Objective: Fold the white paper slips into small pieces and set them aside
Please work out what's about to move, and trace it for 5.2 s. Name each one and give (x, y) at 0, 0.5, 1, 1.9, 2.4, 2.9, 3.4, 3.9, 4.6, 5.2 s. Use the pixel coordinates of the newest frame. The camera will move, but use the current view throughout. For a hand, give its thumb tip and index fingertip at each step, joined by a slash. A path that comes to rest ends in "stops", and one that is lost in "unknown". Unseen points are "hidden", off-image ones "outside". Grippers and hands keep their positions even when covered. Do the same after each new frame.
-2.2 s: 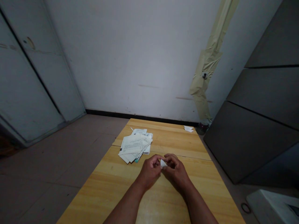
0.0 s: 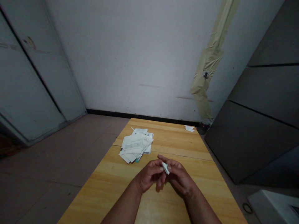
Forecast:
small folded white paper: (165, 168) (165, 167) (166, 166) (163, 163) (164, 164) (164, 161) (165, 165) (164, 162) (164, 160) (164, 163)
left hand: (164, 168)/(167, 170) (165, 164)/(164, 168) (165, 167)/(164, 170) (163, 165)/(161, 162) (164, 164)/(161, 159) (166, 165)/(161, 156) (164, 167)/(163, 159) (166, 163)/(164, 161) (164, 158)/(162, 166) (164, 163)/(165, 164)
right hand: (168, 167)/(164, 169) (168, 168)/(169, 170) (165, 169)/(165, 171) (163, 165)/(167, 162) (164, 163)/(168, 165) (165, 161)/(168, 163) (165, 164)/(167, 163) (165, 161)/(168, 165) (166, 159)/(167, 165) (165, 162)/(165, 161)

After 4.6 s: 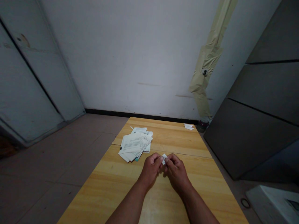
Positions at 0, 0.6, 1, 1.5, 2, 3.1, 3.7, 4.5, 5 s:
left hand: (164, 157)/(161, 164) (164, 161)/(165, 162) (164, 162)/(165, 165) (164, 159)/(162, 164) (163, 158)/(163, 161) (160, 154)/(158, 157) (165, 161)/(162, 160) (163, 162)/(161, 163) (161, 165)/(163, 169)
right hand: (165, 158)/(167, 164) (165, 161)/(165, 159) (165, 161)/(166, 164) (164, 159)/(166, 163) (164, 158)/(166, 161) (170, 153)/(171, 156) (168, 155)/(169, 157) (164, 164)/(166, 154) (167, 166)/(167, 170)

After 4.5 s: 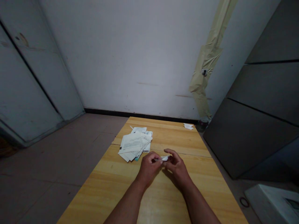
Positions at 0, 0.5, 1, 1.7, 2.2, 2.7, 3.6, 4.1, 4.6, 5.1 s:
left hand: (162, 161)/(160, 163) (161, 165)/(163, 169) (162, 164)/(161, 165) (163, 163)/(160, 158) (165, 165)/(161, 159) (163, 162)/(160, 163) (166, 162)/(163, 167) (164, 158)/(163, 168) (161, 157)/(161, 155) (161, 158)/(161, 154)
right hand: (164, 163)/(165, 154) (166, 166)/(166, 169) (164, 165)/(169, 167) (165, 164)/(168, 159) (168, 165)/(167, 167) (167, 165)/(168, 165) (166, 163)/(167, 166) (167, 160)/(169, 164) (169, 160)/(169, 153) (168, 163)/(164, 161)

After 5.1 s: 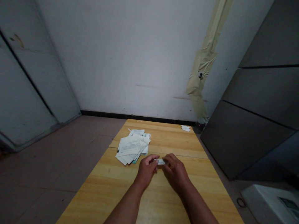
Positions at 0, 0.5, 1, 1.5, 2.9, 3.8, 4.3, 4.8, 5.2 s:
small folded white paper: (161, 162) (186, 138) (185, 132) stops
white printed paper slip: (135, 149) (135, 149) (135, 149) (135, 149) (134, 147) (133, 147) (137, 142) (160, 155) (162, 157)
left hand: (159, 160)/(159, 157) (158, 159)/(157, 154) (158, 160)/(158, 157) (159, 160)/(158, 157) (152, 159)/(158, 156) (152, 160)/(158, 157) (154, 161)/(160, 157) (154, 168)/(162, 160) (158, 167)/(162, 168)
right hand: (166, 165)/(161, 163) (189, 140)/(187, 140) (188, 132)/(188, 135) (187, 132)/(186, 131) (133, 159)/(131, 155) (128, 155)/(128, 159) (144, 144)/(142, 144) (167, 166)/(162, 166) (168, 166)/(165, 167)

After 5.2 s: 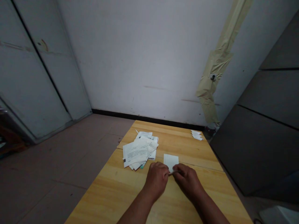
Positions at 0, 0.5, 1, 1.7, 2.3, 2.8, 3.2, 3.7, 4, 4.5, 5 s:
left hand: (167, 175)/(171, 176) (165, 168)/(167, 171) (163, 169)/(164, 155) (164, 171)/(168, 165) (165, 171)/(167, 166) (166, 172)/(166, 167) (166, 171)/(166, 167) (166, 168)/(166, 169) (164, 166)/(165, 167) (165, 167)/(167, 164) (165, 167)/(168, 164)
right hand: (178, 175)/(175, 176) (177, 168)/(174, 166) (175, 161)/(175, 166) (175, 160)/(175, 164) (174, 159)/(175, 163) (174, 160)/(175, 162) (174, 160)/(175, 162) (174, 160)/(175, 161) (174, 159)/(176, 161) (175, 158)/(177, 158) (172, 176)/(167, 175)

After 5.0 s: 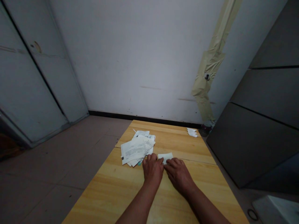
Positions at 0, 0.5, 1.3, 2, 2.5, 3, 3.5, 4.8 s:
white printed paper slip: (165, 159) (166, 160) (164, 164) stops
left hand: (162, 163)/(164, 160) (162, 163)/(164, 160) (159, 163)/(161, 164) (161, 166)/(163, 162) (160, 165)/(163, 161) (155, 167)/(163, 164) (160, 169)/(165, 165) (160, 167)/(165, 168)
right hand: (168, 171)/(163, 170) (176, 167)/(173, 169) (166, 176)/(164, 169) (169, 167)/(166, 160) (167, 171)/(165, 160) (167, 172)/(164, 166) (167, 171)/(164, 166) (169, 168)/(166, 172)

